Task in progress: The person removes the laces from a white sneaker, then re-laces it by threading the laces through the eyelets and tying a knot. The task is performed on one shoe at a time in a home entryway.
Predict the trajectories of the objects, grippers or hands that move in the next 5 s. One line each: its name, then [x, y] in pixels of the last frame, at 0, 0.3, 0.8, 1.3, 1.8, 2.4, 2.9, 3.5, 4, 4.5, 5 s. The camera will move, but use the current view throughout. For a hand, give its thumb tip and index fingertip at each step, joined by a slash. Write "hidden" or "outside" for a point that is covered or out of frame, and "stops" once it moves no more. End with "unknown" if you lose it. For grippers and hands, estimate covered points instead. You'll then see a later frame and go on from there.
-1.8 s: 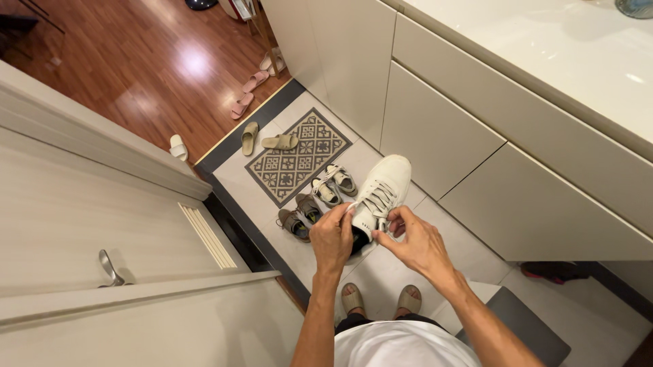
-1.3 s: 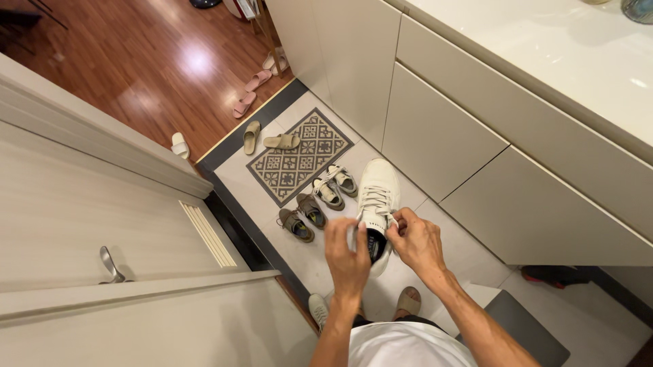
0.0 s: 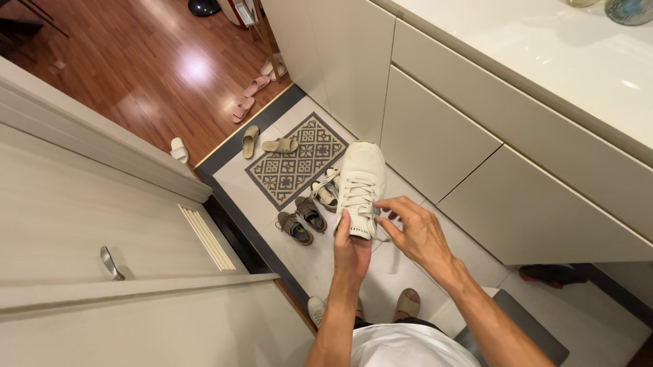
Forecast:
white sneaker: [360, 192] [363, 199] [367, 220] [367, 204] [365, 203] [366, 197] [364, 194] [353, 193] [346, 194] [345, 194] [351, 195]
white shoelace: [360, 198] [366, 206] [367, 219] [367, 208] [366, 207] [366, 205] [367, 207] [361, 209] [357, 211] [352, 208] [352, 206]
left hand: [343, 210]/[358, 195] [363, 227]/[364, 206] [367, 228]/[367, 213] [353, 219]/[364, 208] [357, 220]/[364, 209] [358, 219]/[363, 204] [359, 217]/[363, 202] [346, 217]/[351, 202] [339, 219]/[342, 203] [336, 216]/[339, 200] [357, 224]/[351, 206]
right hand: [379, 221]/[378, 207] [384, 219]/[387, 213] [344, 189]/[339, 136] [382, 234]/[382, 222] [381, 230]/[382, 224] [380, 224]/[383, 219] [382, 216]/[386, 215] [396, 206]/[396, 202] [400, 215]/[406, 216] [388, 216]/[398, 210] [373, 224]/[376, 222]

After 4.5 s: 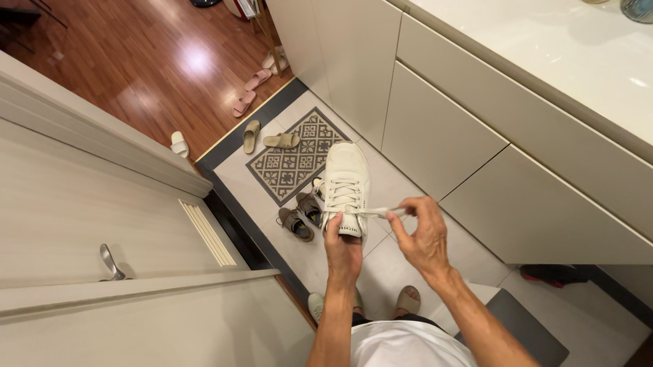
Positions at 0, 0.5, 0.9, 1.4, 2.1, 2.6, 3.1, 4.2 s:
left hand: [338, 213]/[341, 197] [359, 221]/[353, 203] [364, 219]/[356, 203] [360, 214]/[351, 201] [359, 214]/[347, 199] [359, 213]/[348, 197] [350, 213]/[339, 198] [353, 231]/[350, 206]
right hand: [390, 214]/[401, 208] [375, 222]/[378, 219] [377, 219]/[381, 218] [372, 226]/[379, 218] [377, 221]/[377, 218] [377, 219]/[378, 216] [396, 203]/[396, 204] [369, 227]/[373, 223]

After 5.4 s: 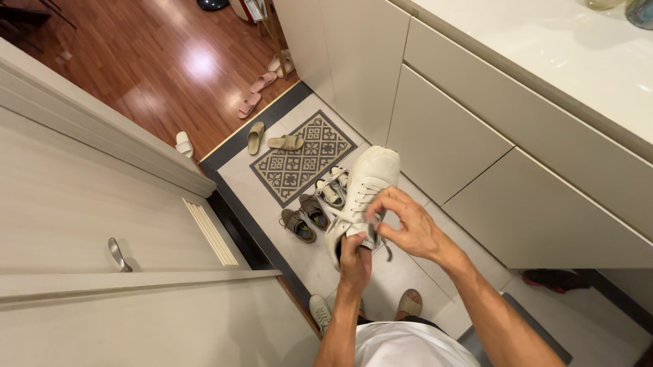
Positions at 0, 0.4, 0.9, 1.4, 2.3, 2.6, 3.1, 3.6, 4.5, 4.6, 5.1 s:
white sneaker: [363, 200] [365, 199] [364, 201] [370, 198] [378, 191] [371, 194] [366, 194] [361, 191] [348, 188] [349, 188] [339, 188]
white shoelace: [363, 204] [367, 201] [367, 208] [368, 205] [376, 197] [374, 200] [364, 201] [362, 203] [356, 202] stops
left hand: [360, 231]/[366, 215] [363, 233]/[368, 218] [357, 231]/[363, 213] [356, 230]/[363, 208] [357, 223]/[368, 202] [361, 226]/[367, 207] [346, 222]/[358, 200] [343, 221]/[353, 200] [335, 221]/[339, 196] [338, 223]/[343, 198] [326, 221]/[333, 197]
right hand: [376, 227]/[373, 219] [368, 225]/[366, 217] [377, 223]/[374, 216] [383, 220]/[383, 210] [391, 211]/[391, 202] [382, 216]/[384, 210] [404, 216]/[401, 209] [387, 216]/[389, 212] [402, 202]/[407, 194] [388, 206]/[396, 188] [415, 197]/[418, 197]

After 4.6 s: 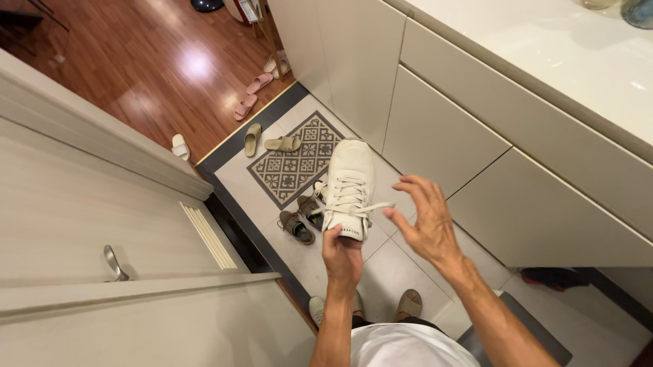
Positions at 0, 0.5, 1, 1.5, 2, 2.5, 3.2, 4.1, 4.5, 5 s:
white sneaker: [349, 191] [339, 191] [345, 191] [327, 193] [344, 193] [352, 200] [374, 208] [363, 215] [357, 214] [358, 216]
white shoelace: [352, 204] [351, 205] [347, 203] [331, 205] [346, 202] [355, 203] [374, 211] [377, 212] [366, 214] [373, 213]
left hand: [338, 225]/[343, 201] [326, 224]/[332, 200] [332, 226]/[341, 202] [313, 227]/[319, 200] [334, 230]/[339, 205] [350, 233]/[352, 211] [346, 224]/[362, 213] stops
right hand: [389, 209]/[397, 191] [415, 199]/[418, 199] [364, 222]/[364, 203] [411, 196]/[415, 196] [365, 220]/[364, 212] [358, 218]/[359, 210] [388, 212]/[392, 218] [396, 185]/[403, 176] [365, 213]/[372, 209] [378, 193]/[379, 179]

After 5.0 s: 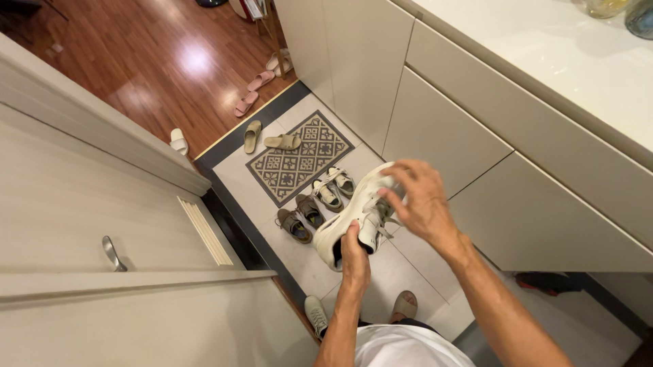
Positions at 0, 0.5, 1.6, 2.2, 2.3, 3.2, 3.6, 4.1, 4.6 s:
white sneaker: [361, 214] [368, 217] [376, 211] [370, 201] [368, 201] [364, 201] [370, 204] [367, 203] [365, 207]
white shoelace: [379, 211] [384, 212] [382, 210] [369, 202] [368, 202] [365, 204] stops
left hand: [352, 223]/[368, 214] [355, 223]/[369, 215] [347, 221]/[363, 210] [347, 219]/[359, 206] stops
right hand: [384, 191]/[386, 178] [400, 161]/[400, 163] [434, 141]/[437, 145] [381, 232]/[387, 218] [378, 231]/[385, 216] [377, 222]/[382, 215] [380, 230]/[385, 225] [376, 225]/[382, 223] [385, 219]/[387, 219]

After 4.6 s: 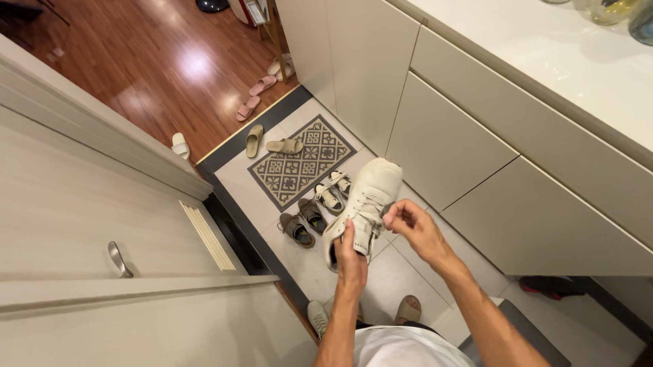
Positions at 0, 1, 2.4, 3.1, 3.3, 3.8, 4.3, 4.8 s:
white sneaker: [366, 208] [365, 198] [364, 197] [362, 195] [361, 195] stops
white shoelace: [370, 209] [367, 203] [364, 202] [365, 202] [361, 200] stops
left hand: [346, 221]/[356, 210] [338, 216]/[353, 203] [335, 214]/[354, 202] [335, 214]/[351, 200] [334, 214]/[352, 201] [330, 214]/[346, 198] [340, 213]/[352, 200] [338, 215]/[349, 200]
right hand: [387, 220]/[389, 220] [380, 223]/[384, 221] [382, 224]/[389, 213] [406, 211]/[409, 207] [386, 224]/[386, 215] [404, 211]/[407, 209] [380, 224]/[382, 219] [375, 224]/[379, 213]

